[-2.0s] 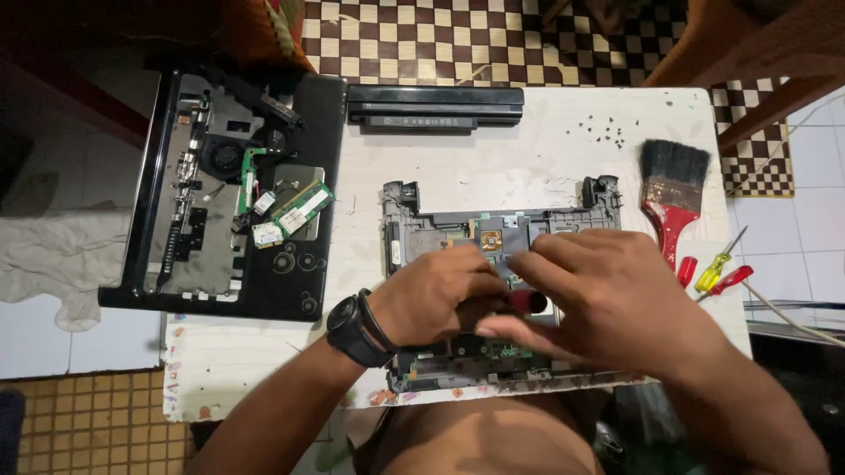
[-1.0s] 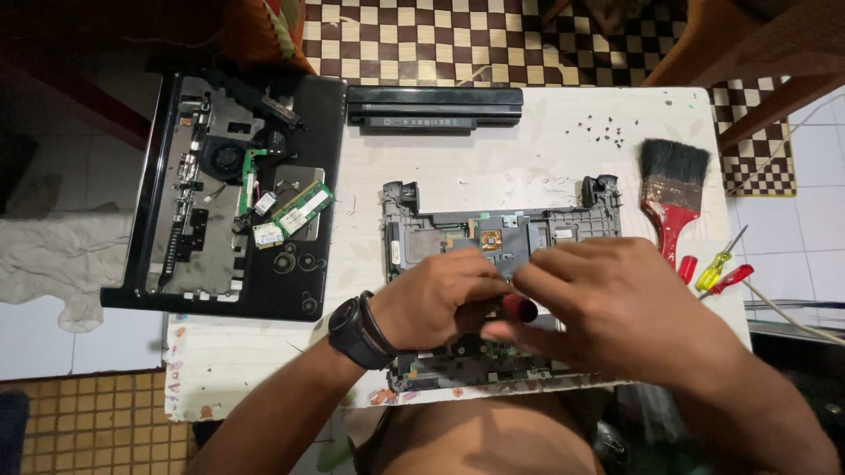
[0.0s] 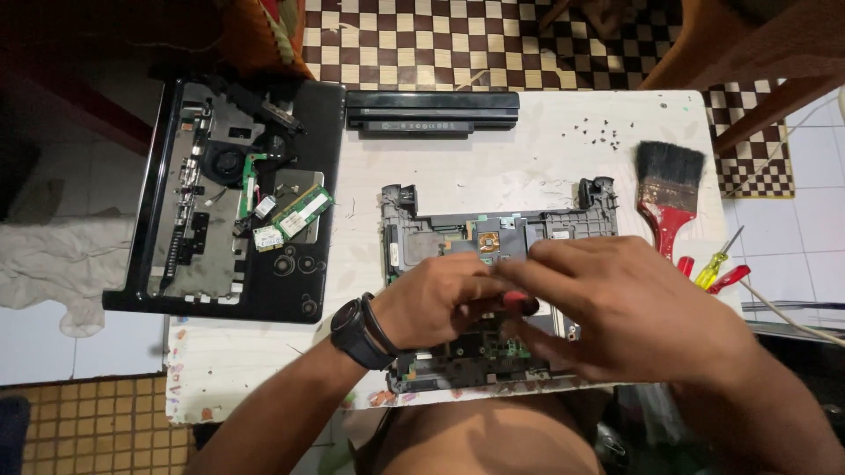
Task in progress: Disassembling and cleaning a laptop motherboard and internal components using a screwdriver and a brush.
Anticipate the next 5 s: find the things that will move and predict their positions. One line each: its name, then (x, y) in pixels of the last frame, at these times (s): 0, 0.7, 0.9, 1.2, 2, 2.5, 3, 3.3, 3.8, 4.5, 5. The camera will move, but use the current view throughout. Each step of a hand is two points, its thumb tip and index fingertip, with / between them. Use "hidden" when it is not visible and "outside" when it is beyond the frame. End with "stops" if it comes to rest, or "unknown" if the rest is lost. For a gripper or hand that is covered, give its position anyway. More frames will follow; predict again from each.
screwdriver with red and black handle: (511, 303) (507, 303) (508, 301) (505, 301) (503, 291) (511, 295) (674, 140) (634, 136) (630, 139) (570, 244) (554, 293)
tiny dark screw: hidden hidden hidden hidden hidden hidden hidden hidden (566, 135) (479, 245) (456, 245)
left hand: (501, 311)/(528, 294) (504, 312)/(505, 304) (499, 313)/(506, 300) (497, 309)/(505, 302) (484, 297)/(491, 304) (491, 300)/(505, 300) (497, 305)/(509, 297) (495, 295)/(505, 288) (460, 245)/(466, 236) (476, 254)/(476, 244) (445, 250)/(457, 239)
right hand: (516, 331)/(499, 275) (505, 317)/(534, 306) (508, 328)/(521, 302) (507, 312)/(533, 308) (502, 301)/(498, 279) (509, 308)/(501, 287) (703, 146)/(706, 129) (652, 139)/(654, 125) (646, 143)/(648, 130) (603, 257)/(594, 229) (584, 328)/(592, 293)

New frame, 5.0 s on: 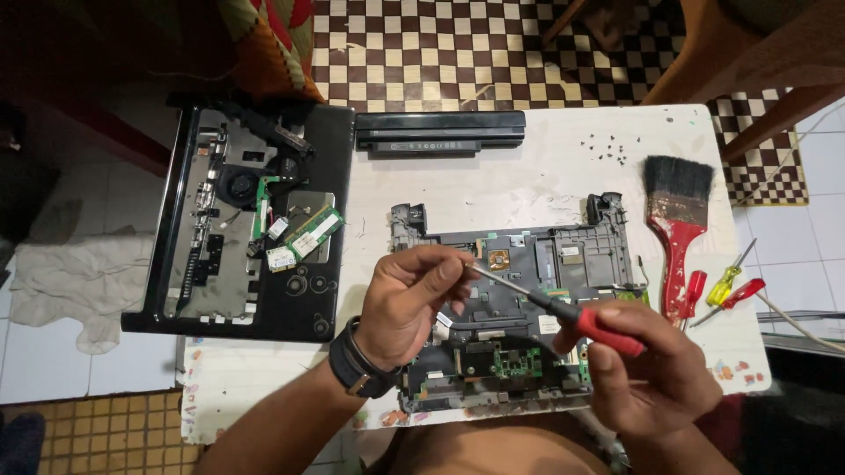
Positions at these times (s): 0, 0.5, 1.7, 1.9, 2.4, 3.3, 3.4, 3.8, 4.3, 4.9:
screwdriver with red and black handle: (565, 313) (552, 325) (576, 337) (585, 332) (511, 346) (480, 318) (479, 318) (472, 320) (469, 314) (460, 313)
tiny dark screw: (466, 265) (460, 267) (481, 298) (482, 294) hidden hidden hidden hidden hidden hidden
left hand: (455, 270)/(467, 259) (452, 272)/(465, 261) (472, 303)/(477, 293) (463, 293)/(475, 259) (455, 343)/(453, 309) (430, 301)/(423, 277) (426, 303)/(417, 287) (420, 300)/(413, 289) (420, 294)/(406, 295) (412, 284)/(403, 295)
right hand: (597, 349)/(604, 313) (583, 360)/(588, 333) (614, 376)/(612, 324) (630, 357)/(628, 319) (508, 363)/(522, 338) (484, 326)/(494, 307) (484, 326)/(493, 307) (472, 328)/(481, 310) (471, 319)/(480, 299) (461, 318)/(471, 298)

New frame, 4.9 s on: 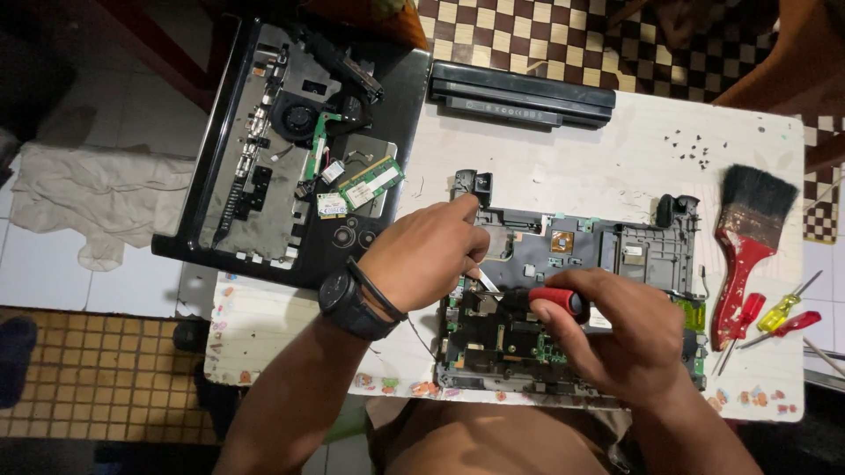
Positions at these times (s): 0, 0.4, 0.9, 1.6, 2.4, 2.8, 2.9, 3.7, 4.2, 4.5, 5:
screwdriver with red and black handle: (536, 298) (528, 298) (509, 300) (498, 300) (498, 298) (494, 303) (505, 308) (507, 295) (506, 294) (508, 288) (511, 294)
left hand: (466, 258)/(458, 267) (472, 266)/(460, 267) (457, 263)/(467, 263) (502, 319)/(492, 298) (491, 317)/(521, 300) (500, 323)/(506, 299) (501, 331)/(529, 306) (517, 334)/(516, 295) (516, 321)/(504, 292) (522, 310)/(531, 279) (516, 332)/(550, 253)
right hand: (537, 304)/(549, 285) (525, 305)/(541, 287) (493, 303)/(502, 278) (498, 314)/(509, 306) (489, 347)/(481, 279) (472, 330)/(506, 299) (497, 348)/(476, 289) (480, 332)/(523, 289) (483, 328)/(520, 290) (490, 310)/(513, 284) (486, 316)/(516, 290)

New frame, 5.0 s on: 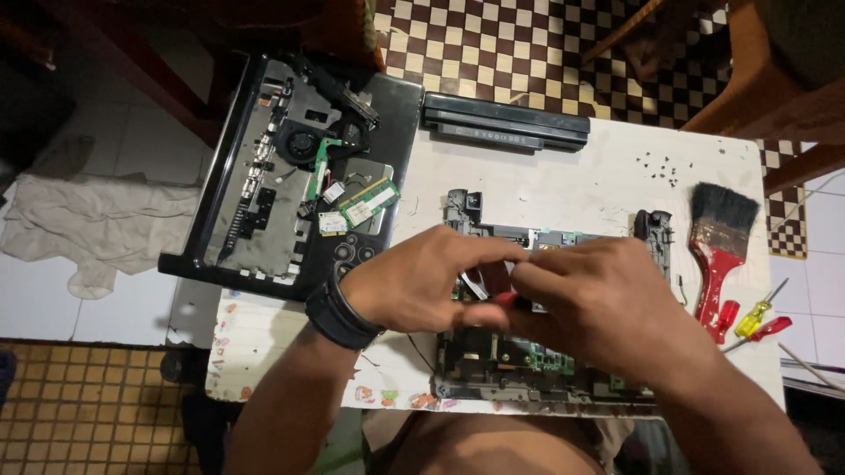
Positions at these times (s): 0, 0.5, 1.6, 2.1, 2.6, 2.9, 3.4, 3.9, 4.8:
screwdriver with red and black handle: (503, 300) (503, 300) (497, 289) (493, 292) (488, 294) (490, 290) (768, 202) (743, 188) (704, 188)
left hand: (510, 332)/(538, 261) (509, 322)/(532, 277) (477, 315)/(503, 265) (472, 251)/(450, 212) (467, 259)/(454, 217) (462, 258)/(457, 215) (465, 252)/(452, 225) (463, 254)/(448, 223) (474, 219)/(452, 197)
right hand: (481, 320)/(508, 297) (474, 337)/(499, 280) (506, 303)/(500, 273) (497, 311)/(505, 292) (496, 299)/(505, 279) (488, 290)/(508, 283) (818, 211)/(828, 194) (768, 195)/(778, 188) (727, 200)/(739, 190)

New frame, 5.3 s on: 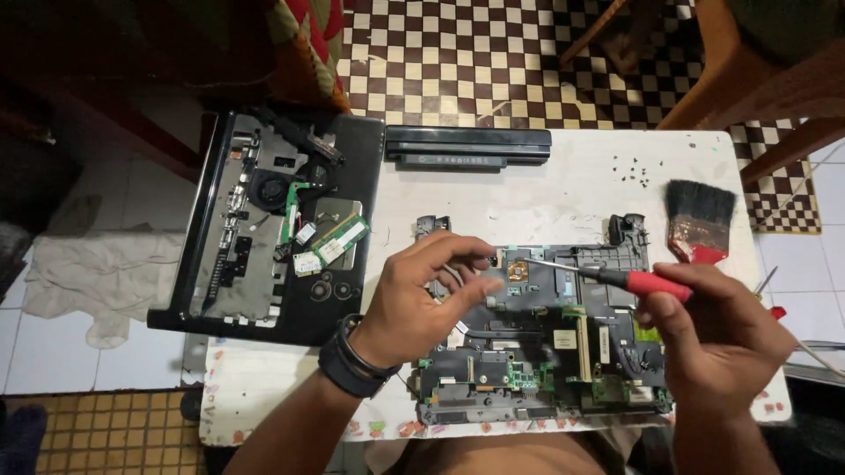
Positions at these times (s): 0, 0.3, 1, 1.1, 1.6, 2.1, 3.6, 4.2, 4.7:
screwdriver with red and black handle: (618, 278) (596, 291) (600, 313) (597, 315) (575, 326) (564, 324) (567, 332) (577, 329) (524, 347)
tiny dark screw: (523, 257) (502, 274) (496, 282) (495, 282) (486, 278) (477, 269) (485, 279) (481, 285) hidden
left hand: (496, 285)/(494, 251) (496, 288)/(496, 270) (482, 284)/(493, 278) (482, 283)/(493, 279) (478, 275)/(489, 272) (467, 269)/(478, 264) (480, 279)/(484, 275) (453, 250)/(486, 255) (463, 311)/(452, 276)
right hand: (656, 294)/(667, 270) (635, 308)/(643, 281) (638, 333)/(648, 302) (636, 339)/(647, 310) (604, 354)/(620, 335) (593, 363)/(614, 335) (589, 363)/(601, 341) (611, 353)/(626, 324) (551, 365)/(552, 331)

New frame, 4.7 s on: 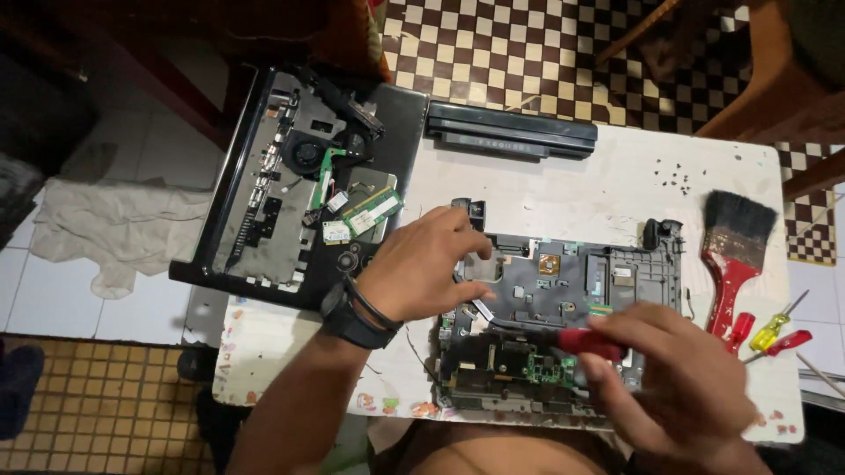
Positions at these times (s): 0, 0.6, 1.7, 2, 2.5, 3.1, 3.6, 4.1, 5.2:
screwdriver with red and black handle: (561, 339) (511, 331) (539, 330) (613, 342) (574, 342) (547, 344) (539, 347) (543, 351) (549, 342)
left hand: (491, 297)/(483, 262) (478, 320)/(471, 267) (484, 292)/(500, 285) (490, 325)/(495, 311) (499, 326)/(494, 320) (538, 379)/(538, 333) (532, 357)/(558, 327) (534, 362)/(573, 299) (528, 350)/(570, 288)
right hand: (589, 360)/(594, 326) (515, 343)/(510, 313) (548, 346)/(546, 314) (646, 343)/(655, 318) (588, 353)/(592, 324) (542, 359)/(566, 331) (526, 364)/(575, 352) (510, 393)/(584, 359) (544, 384)/(542, 308)

